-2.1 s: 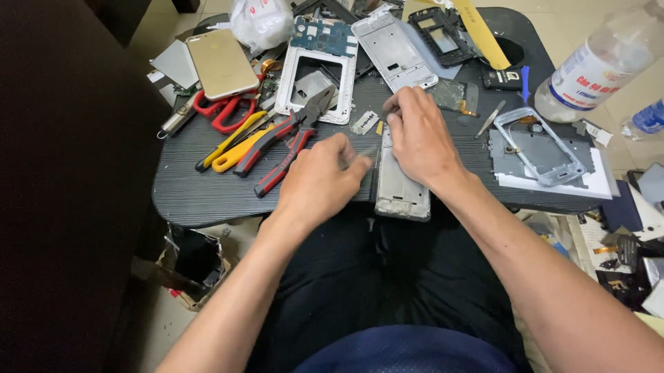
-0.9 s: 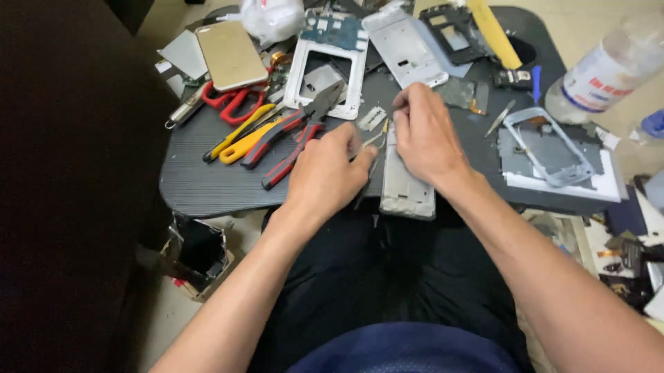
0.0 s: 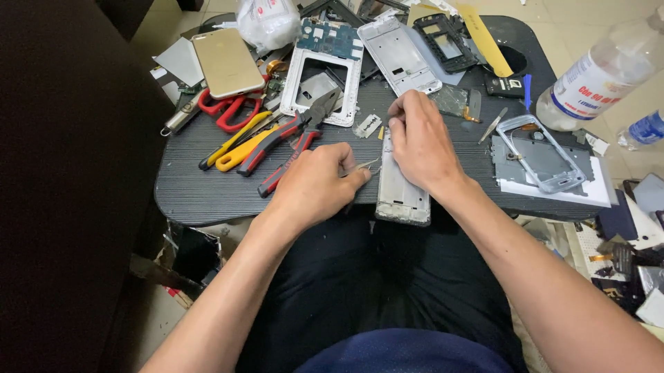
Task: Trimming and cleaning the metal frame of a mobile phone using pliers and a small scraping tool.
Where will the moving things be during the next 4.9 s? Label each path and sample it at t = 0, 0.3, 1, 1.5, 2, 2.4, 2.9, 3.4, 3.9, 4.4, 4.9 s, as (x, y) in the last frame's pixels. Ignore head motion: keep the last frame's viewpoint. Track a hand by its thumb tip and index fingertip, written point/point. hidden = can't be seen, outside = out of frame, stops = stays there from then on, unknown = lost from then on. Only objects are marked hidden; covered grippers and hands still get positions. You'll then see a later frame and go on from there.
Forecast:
left hand: (358, 175)/(348, 183) (358, 175)/(348, 183) (361, 177)/(351, 184) (359, 166)/(347, 169) (358, 179)/(346, 187) (358, 179)/(348, 186) (366, 178)/(350, 185) (369, 176)/(349, 180) (360, 175)/(345, 186) (367, 174)/(349, 181) (362, 168)/(343, 175)

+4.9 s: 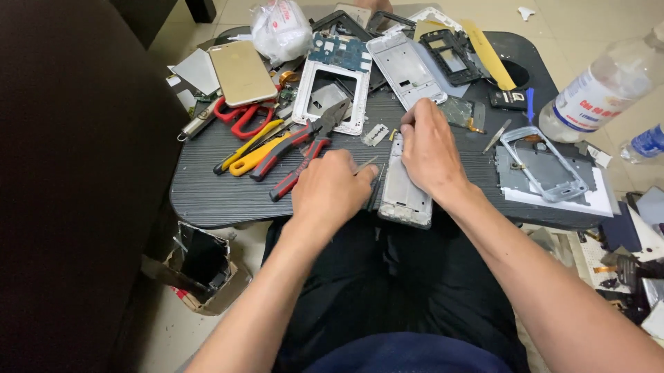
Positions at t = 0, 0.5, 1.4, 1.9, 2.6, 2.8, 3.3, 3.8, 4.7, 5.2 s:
silver metal phone frame: (408, 181) (407, 181) (407, 182) (408, 183) (406, 182) (406, 182) (411, 183) (410, 181) (444, 139) (439, 147)
red and grey handled pliers: (308, 140) (308, 140) (308, 140) (308, 140) (308, 140) (308, 140) (308, 140) (308, 140) (334, 124) (358, 164)
curved metal tweezers: (360, 168) (366, 167) (366, 167) (367, 166) (365, 167) (364, 170) (357, 153) (369, 148) (364, 148) (364, 148)
left hand: (369, 173)/(351, 180) (370, 173)/(355, 185) (368, 172)/(355, 183) (373, 172)/(358, 184) (374, 175)/(357, 184) (373, 175)/(355, 180) (370, 154)/(349, 162) (366, 160)/(351, 149) (329, 151)/(320, 137) (341, 183)/(338, 170)
right hand: (406, 128)/(404, 123) (407, 128)/(403, 123) (406, 129)/(404, 124) (406, 128)/(403, 124) (406, 129)/(403, 124) (407, 129)/(404, 123) (408, 123)/(411, 121) (398, 177)/(445, 158) (463, 120)/(454, 114) (449, 120)/(435, 120)

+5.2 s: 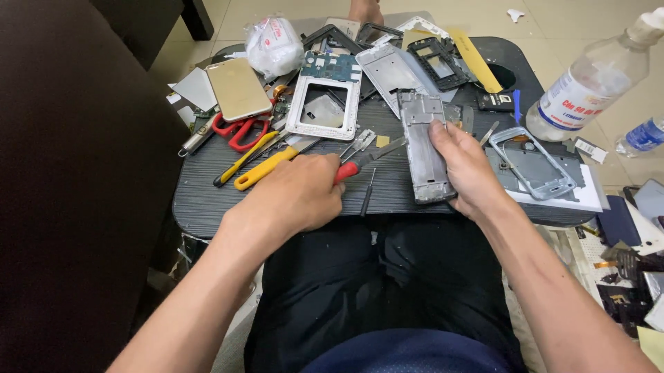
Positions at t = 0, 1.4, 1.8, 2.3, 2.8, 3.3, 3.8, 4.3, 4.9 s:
red and grey handled pliers: (348, 169) (362, 170) (360, 166) (359, 173) (359, 182) (384, 195) (378, 190) (378, 205) (308, 134)
left hand: (332, 188)/(330, 175) (354, 182)/(350, 178) (356, 183)/(351, 179) (351, 189)/(345, 186) (352, 196)/(343, 198) (394, 200)/(395, 231) (378, 205)/(368, 214) (388, 208)/(390, 237) (313, 156)/(288, 142)
right hand: (436, 122)/(423, 122) (436, 121)/(418, 134) (439, 120)/(428, 141) (439, 123)/(424, 129) (436, 125)/(422, 128) (446, 122)/(427, 132) (441, 122)/(428, 131) (442, 123)/(425, 132) (438, 124)/(422, 133)

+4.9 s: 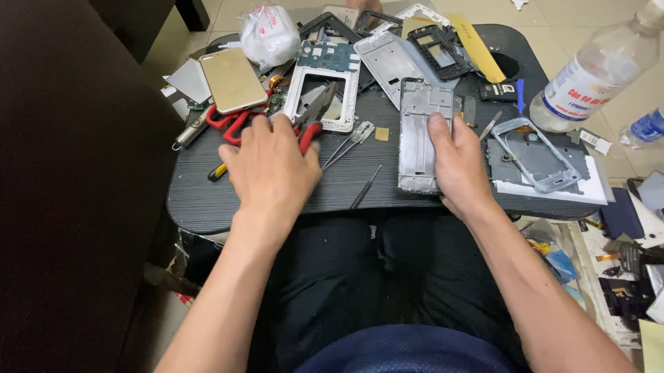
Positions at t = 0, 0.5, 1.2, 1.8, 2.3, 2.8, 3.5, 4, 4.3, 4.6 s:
red and grey handled pliers: (305, 126) (300, 144) stops
double-edge razor blade: (362, 132) (362, 132) (362, 132) hidden hidden hidden (361, 119) (373, 116) (383, 125) (382, 126)
left hand: (311, 149)/(285, 135) (340, 153)/(327, 142) (339, 161)/(331, 143) (353, 133)/(354, 125) (374, 127)/(376, 113) (379, 128)/(376, 113) (368, 122)/(365, 107) (371, 120)/(377, 116) (381, 130)/(388, 126) (380, 134)/(388, 136)
right hand: (439, 115)/(422, 125) (421, 121)/(427, 119) (434, 125)/(454, 110) (433, 122)/(442, 110) (434, 124)/(442, 112) (433, 124)/(441, 112) (427, 127)/(419, 128) (415, 126)/(415, 124) stops

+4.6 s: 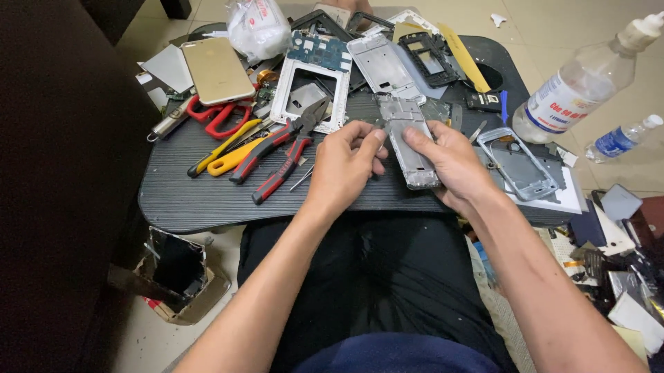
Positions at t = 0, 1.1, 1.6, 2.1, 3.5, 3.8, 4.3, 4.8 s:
left hand: (376, 135)/(383, 138) (376, 140)/(384, 145) (376, 139)/(384, 144) (378, 141)/(385, 145) (377, 142)/(383, 149) stops

